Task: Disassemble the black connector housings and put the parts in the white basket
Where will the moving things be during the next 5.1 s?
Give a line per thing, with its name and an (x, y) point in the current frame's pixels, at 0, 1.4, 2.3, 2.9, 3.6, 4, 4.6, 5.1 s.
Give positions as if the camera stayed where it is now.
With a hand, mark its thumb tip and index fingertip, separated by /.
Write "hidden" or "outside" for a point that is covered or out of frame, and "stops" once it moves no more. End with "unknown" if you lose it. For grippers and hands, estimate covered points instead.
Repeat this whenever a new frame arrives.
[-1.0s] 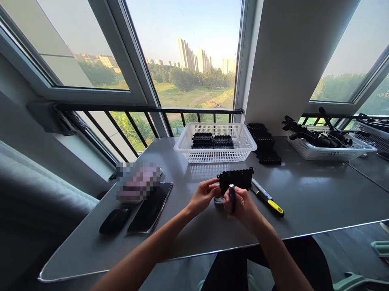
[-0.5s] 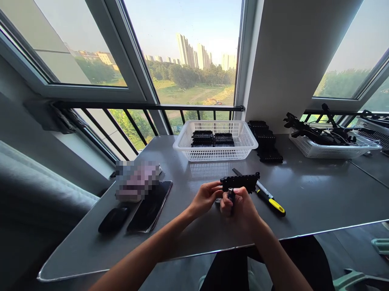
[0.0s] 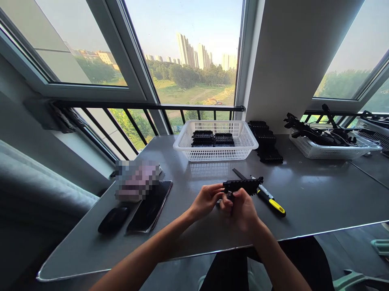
black ribbed connector housing: (243, 186) (236, 180) (236, 179) (230, 179) (231, 183) (231, 179) (237, 185) (237, 185)
small dark metal-tipped hand tool: (231, 200) (254, 183) (233, 197) (252, 183) (256, 183) (235, 197) (238, 198) (242, 196)
left hand: (229, 194)/(233, 190) (224, 189)/(226, 183) (224, 188)/(224, 181) (228, 196)/(221, 173) (226, 190)/(225, 182) (225, 191)/(223, 183) (227, 199)/(231, 192) (227, 198)/(232, 191)
right hand: (233, 194)/(232, 205) (256, 181)/(255, 190) (234, 188)/(232, 199) (239, 182)/(246, 182) (246, 183)/(248, 185) (239, 189)/(234, 201) (238, 192)/(238, 203) (244, 189)/(242, 199)

